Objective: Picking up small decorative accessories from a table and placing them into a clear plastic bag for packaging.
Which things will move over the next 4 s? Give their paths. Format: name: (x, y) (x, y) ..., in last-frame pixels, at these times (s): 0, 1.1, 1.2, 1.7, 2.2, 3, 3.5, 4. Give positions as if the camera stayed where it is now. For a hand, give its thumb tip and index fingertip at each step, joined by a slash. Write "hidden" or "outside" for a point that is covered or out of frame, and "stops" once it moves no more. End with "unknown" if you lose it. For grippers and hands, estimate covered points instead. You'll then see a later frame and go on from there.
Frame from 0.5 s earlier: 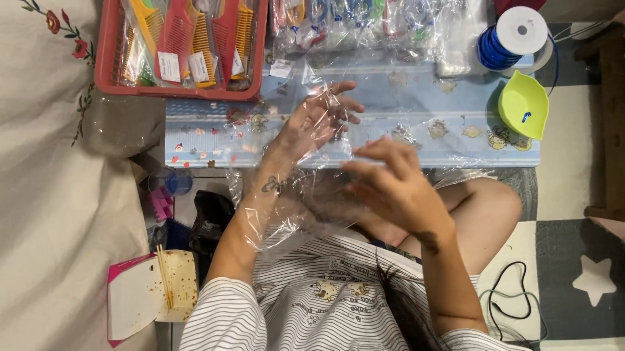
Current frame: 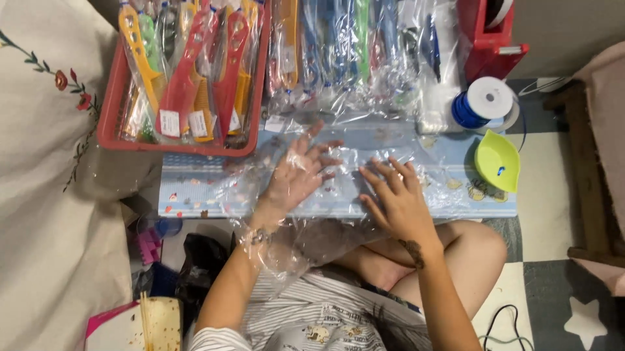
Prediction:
left hand: (291, 143)/(318, 126) (313, 147)/(341, 142) (312, 147)/(341, 143) (313, 150)/(341, 144) (332, 163)/(340, 155) (306, 121)/(338, 113) (346, 185)/(352, 167) (333, 169)/(358, 149)
right hand: (358, 198)/(358, 170) (357, 195)/(356, 172) (357, 196)/(356, 172) (357, 193)/(355, 170) (357, 195)/(356, 172) (366, 197)/(363, 172) (360, 198)/(360, 170) (358, 214)/(359, 182)

